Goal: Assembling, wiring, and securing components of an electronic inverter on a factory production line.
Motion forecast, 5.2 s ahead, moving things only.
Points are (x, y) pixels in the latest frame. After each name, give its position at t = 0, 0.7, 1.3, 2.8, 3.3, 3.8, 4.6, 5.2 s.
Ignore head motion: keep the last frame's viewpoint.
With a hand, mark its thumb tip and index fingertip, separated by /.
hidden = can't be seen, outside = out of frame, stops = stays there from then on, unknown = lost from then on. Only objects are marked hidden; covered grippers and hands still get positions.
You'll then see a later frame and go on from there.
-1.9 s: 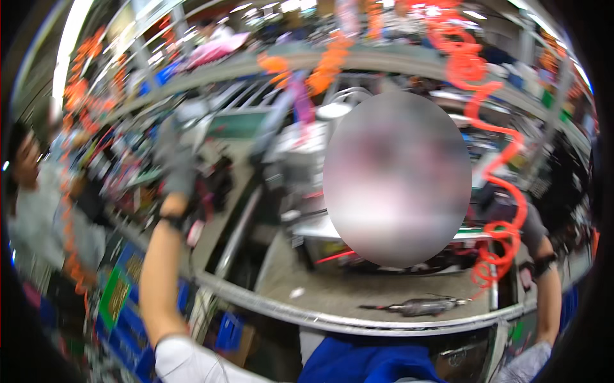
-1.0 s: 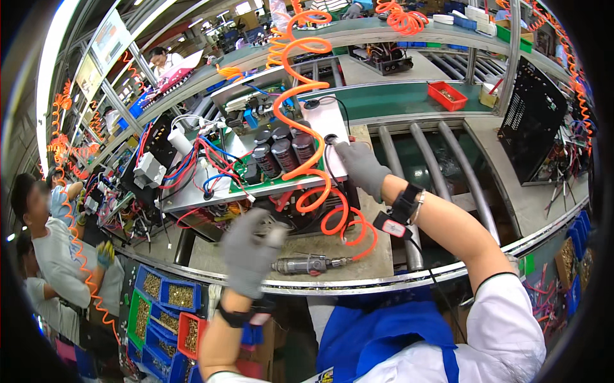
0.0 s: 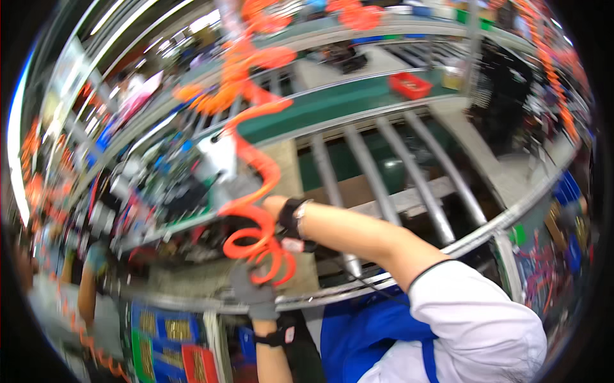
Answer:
inverter chassis with white breaker: (173, 196) (157, 185) stops
inverter chassis with black panel and loose wires: (504, 96) (517, 97) (487, 96) (424, 126) (424, 115) (433, 115) (387, 133) (408, 111)
pneumatic screwdriver with orange coiled hose: (223, 282) (244, 283) (258, 283) (244, 296) (244, 296) hidden hidden hidden
worn beige pallet board: (197, 273) (181, 278) stops
grey pallet board: (499, 163) (499, 163) (476, 173) (396, 234) (393, 234) (424, 228) (428, 214) (428, 214)
left hand: (264, 267)/(254, 264) (312, 294)/(284, 284) (314, 293)/(292, 283) (303, 130)/(252, 107) (263, 102)/(253, 76) (259, 122)/(246, 87) (263, 147)/(243, 109) (315, 59)/(292, 24)
right hand: (210, 200)/(215, 204) (524, 77)/(527, 77) (498, 92)/(508, 92) (530, 131)/(534, 119) (492, 128)/(489, 139) (495, 130)/(490, 141) (441, 66)/(439, 72) (468, 69)/(466, 70)

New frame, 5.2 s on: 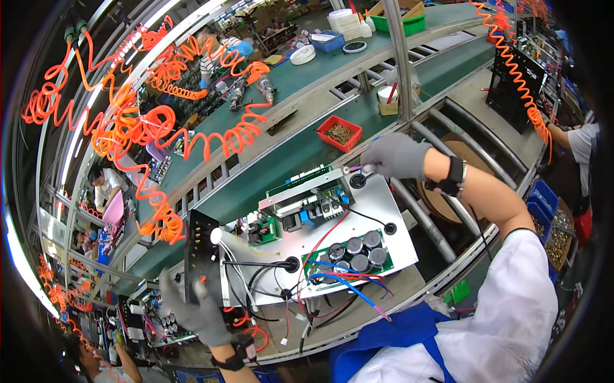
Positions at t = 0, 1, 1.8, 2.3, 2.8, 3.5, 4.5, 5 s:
short blue wire: (357, 169) (324, 170) (286, 161) (295, 194) (302, 209) (291, 220) (296, 225) (296, 225)
left hand: (197, 284)/(171, 271) (309, 178)/(309, 170) (287, 171)/(285, 167) (305, 208)/(298, 211) (315, 227)/(317, 233) (295, 246)/(300, 246) (290, 257)/(291, 246) (318, 307)/(321, 302)
right hand: (365, 169)/(366, 164) (341, 169)/(330, 164) (289, 153)/(290, 151) (295, 179)/(297, 176) (351, 217)/(358, 205) (378, 215)/(368, 212) (430, 235)/(424, 238) (339, 307)/(307, 312)

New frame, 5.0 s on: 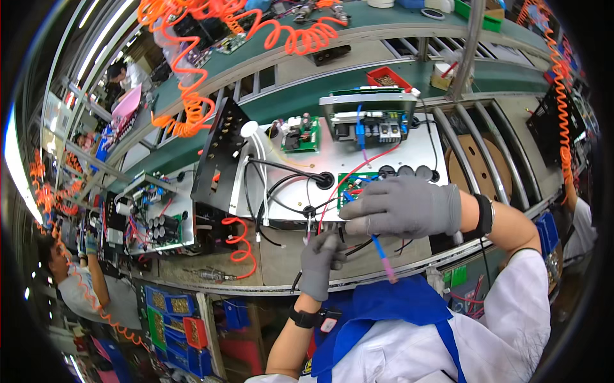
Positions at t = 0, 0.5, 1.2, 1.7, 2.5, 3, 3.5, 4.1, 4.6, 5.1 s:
thin red wire with white connector: (341, 184) (315, 212) (312, 163) (351, 73) (311, 180) (309, 229) (319, 187) (330, 185) stops
long blue wire with pink sleeve: (377, 244) (377, 244) (377, 244) (377, 244) (377, 244) (377, 244) (377, 244) (402, 238) (416, 222) (313, 202)
left hand: (337, 238)/(338, 235) (323, 228)/(319, 225) (322, 231)/(325, 226) (315, 214)/(298, 197) (299, 200)/(297, 200) (309, 252)/(311, 241) (298, 247)/(300, 246) (261, 255)/(248, 243) (315, 225)/(305, 209) (323, 207)/(310, 203)
right hand: (379, 234)/(347, 230) (340, 205)/(334, 202) (344, 118)/(344, 115) outside/(265, 8) (341, 168)/(339, 160) (330, 208)/(332, 202) (337, 160)/(336, 155) (398, 206)/(380, 217) (397, 205)/(392, 206) (322, 199)/(308, 191)

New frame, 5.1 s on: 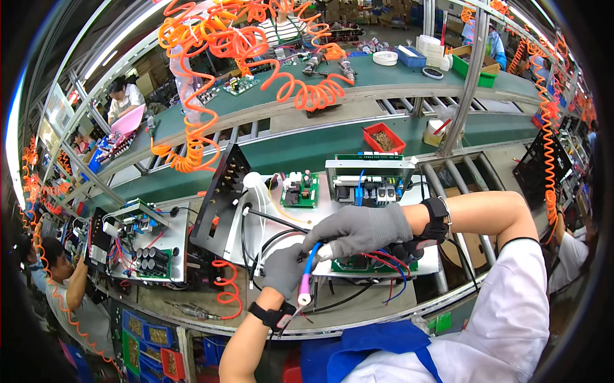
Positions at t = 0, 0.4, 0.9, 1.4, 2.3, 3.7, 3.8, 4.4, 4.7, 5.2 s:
pneumatic screwdriver with orange coiled hose: (195, 311) (195, 311) (195, 311) (195, 311) (195, 311) (180, 308) (182, 309) (176, 361) outside hidden
long blue wire with pink sleeve: (312, 259) (317, 255) (307, 259) (304, 263) (308, 262) (333, 251) stops
thick red wire: (386, 262) (386, 262) (386, 262) (386, 262) (386, 262) (407, 272) (413, 275) (375, 277) stops
left hand: (315, 260)/(303, 256) (308, 254)/(300, 256) (311, 254)/(304, 257) (271, 289)/(258, 280) (311, 283)/(316, 293) (228, 320)/(218, 310) (231, 321)/(222, 310) (213, 348)/(215, 345) outside (453, 360)/(468, 351)
right hand: (322, 258)/(308, 249) (333, 246)/(342, 241) (335, 257)/(332, 252) (326, 253)/(324, 248) (326, 248)/(327, 243) (399, 359)/(407, 354) (400, 364)/(409, 359) (243, 339)/(239, 350) (310, 363)/(289, 360) outside/(491, 374)

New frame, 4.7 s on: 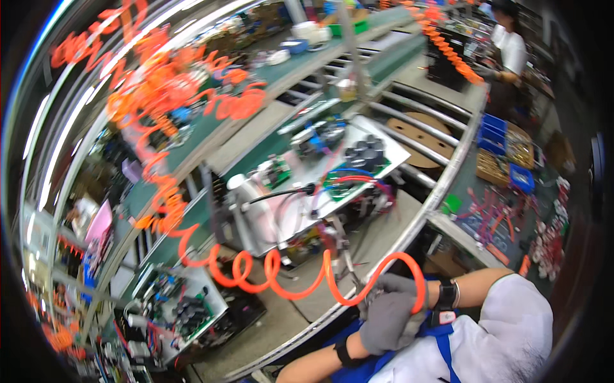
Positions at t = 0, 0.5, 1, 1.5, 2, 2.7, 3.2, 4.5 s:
pneumatic screwdriver with orange coiled hose: (379, 302) (547, 173) (537, 179) (524, 166) (490, 150) (426, 130) (414, 121) (391, 125)
short blue wire: (313, 134) (313, 134) (313, 134) (313, 134) (313, 134) (302, 136) (301, 136) (334, 122)
left hand: (418, 318)/(422, 306) (482, 208)/(485, 192) (486, 178)/(484, 180) (497, 156)/(497, 159) (436, 130)/(435, 130) (309, 164)/(319, 155) (304, 166)/(313, 160) (322, 140)/(327, 133)
right hand: (377, 284)/(361, 303) (531, 207)/(522, 192) (528, 208)/(522, 197) (520, 206)/(516, 188) (491, 213)/(473, 177) (438, 182)/(404, 158) (420, 168)/(398, 151) (390, 153)/(377, 148)

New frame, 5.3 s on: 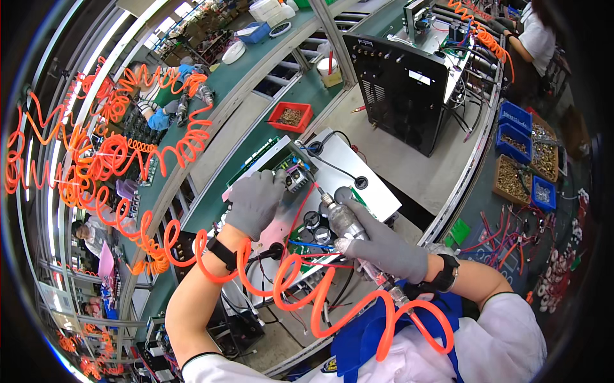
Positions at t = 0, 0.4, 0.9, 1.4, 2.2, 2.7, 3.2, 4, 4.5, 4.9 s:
pneumatic screwdriver with orange coiled hose: (347, 227) (347, 228) (343, 224) (391, 241) (464, 260) (406, 285) (335, 299) (346, 298) stops
short blue wire: (290, 169) (288, 168) (287, 170) (273, 170) stops
thick red wire: (326, 266) (326, 266) (326, 266) (326, 266) (326, 266) (326, 266) (326, 266) (351, 284) (369, 291) (369, 291)
left hand: (272, 189)/(278, 174) (270, 190)/(279, 172) (271, 182)/(270, 173) (269, 167)/(256, 142) (331, 298)/(321, 287) (403, 314)/(407, 314) (310, 324)/(320, 320) (425, 314)/(429, 299) (387, 295)/(381, 296) (412, 295)/(405, 291)
right hand: (340, 246)/(346, 206) (338, 243)/(344, 206) (335, 244)/(341, 207) (398, 262)/(381, 222) (467, 255)/(454, 234) (396, 280)/(421, 261) (367, 273)/(391, 234) (408, 314)/(416, 305) (489, 279)/(487, 274) (518, 253)/(519, 247)

